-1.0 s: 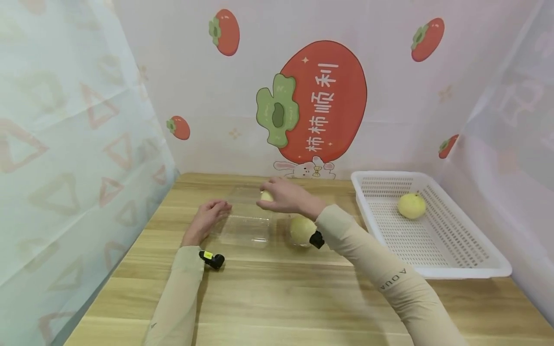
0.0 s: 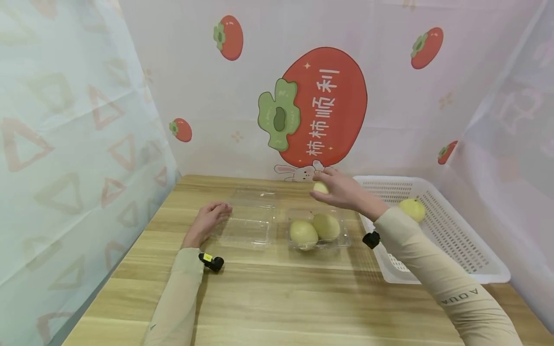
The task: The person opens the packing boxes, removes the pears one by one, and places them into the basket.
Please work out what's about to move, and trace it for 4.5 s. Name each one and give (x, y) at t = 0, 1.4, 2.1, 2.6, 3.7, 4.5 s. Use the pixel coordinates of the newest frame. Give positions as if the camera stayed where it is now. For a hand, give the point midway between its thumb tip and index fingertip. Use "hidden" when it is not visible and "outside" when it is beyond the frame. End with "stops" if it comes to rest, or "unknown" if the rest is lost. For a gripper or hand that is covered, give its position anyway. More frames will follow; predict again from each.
yellow pear: (322, 189) (375, 195) (380, 206) (383, 212) stops
left hand: (220, 205) (221, 205) (221, 205) (221, 205) (220, 205) (212, 197)
right hand: (307, 188) (364, 193) (368, 205) (368, 208) (374, 193) (370, 196)

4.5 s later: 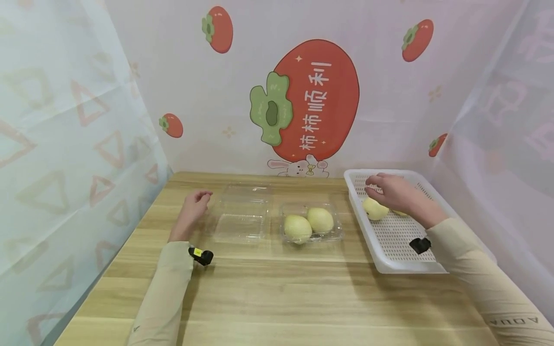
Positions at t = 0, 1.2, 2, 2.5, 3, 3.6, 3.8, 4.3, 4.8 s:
left hand: (205, 194) (241, 192) (271, 209) (279, 214) (284, 223) (284, 227) stops
right hand: (363, 190) (335, 213) (320, 233) (316, 239) stops

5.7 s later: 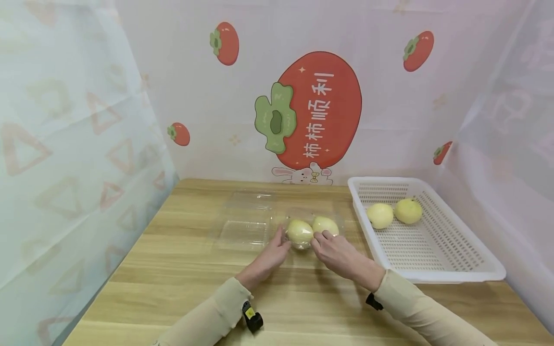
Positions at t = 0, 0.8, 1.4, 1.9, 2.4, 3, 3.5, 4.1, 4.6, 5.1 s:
right hand: (318, 247) (317, 246) (319, 245) (321, 239) (325, 221) (325, 198) (323, 186) (316, 176) (311, 179) (309, 178)

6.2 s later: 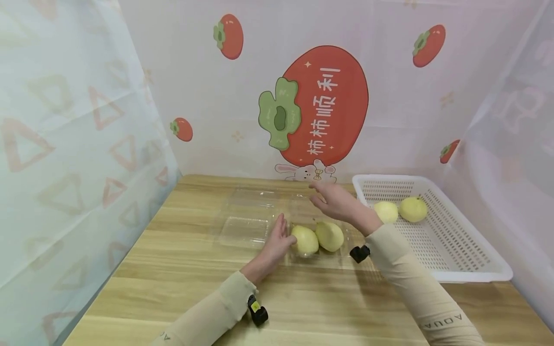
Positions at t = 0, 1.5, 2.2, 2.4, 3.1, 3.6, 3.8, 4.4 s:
yellow pear: (305, 241) (300, 237) (299, 237) (299, 237) (299, 224) (303, 212) (308, 207) (332, 192)
right hand: (305, 193) (288, 237) (287, 237) (287, 237) (287, 223) (290, 213) (296, 209) (321, 192)

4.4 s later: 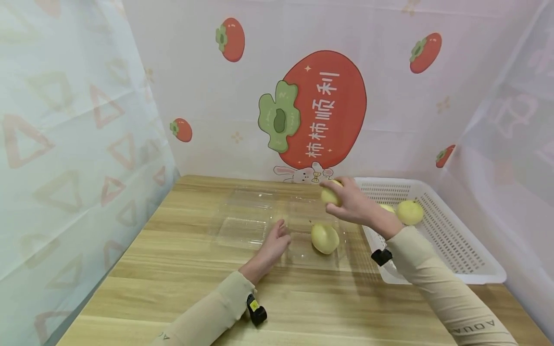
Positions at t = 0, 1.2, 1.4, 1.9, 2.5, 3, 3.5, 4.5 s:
yellow pear: (332, 194) (393, 202) (399, 208) (415, 226) (421, 239) stops
right hand: (320, 195) (378, 201) (384, 208) (397, 225) (404, 235) (404, 235) (396, 217) (361, 207)

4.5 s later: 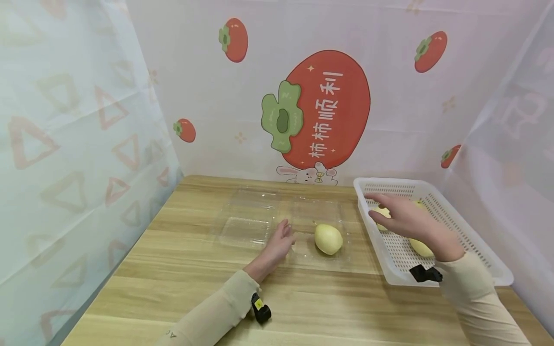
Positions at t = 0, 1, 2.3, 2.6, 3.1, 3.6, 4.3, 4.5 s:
yellow pear: (328, 238) (328, 238) (319, 239) (315, 240) (314, 238) (317, 232) (335, 214) (348, 204)
right hand: (364, 208) (321, 220) (306, 237) (301, 240) (300, 238) (304, 232) (323, 214) (336, 205)

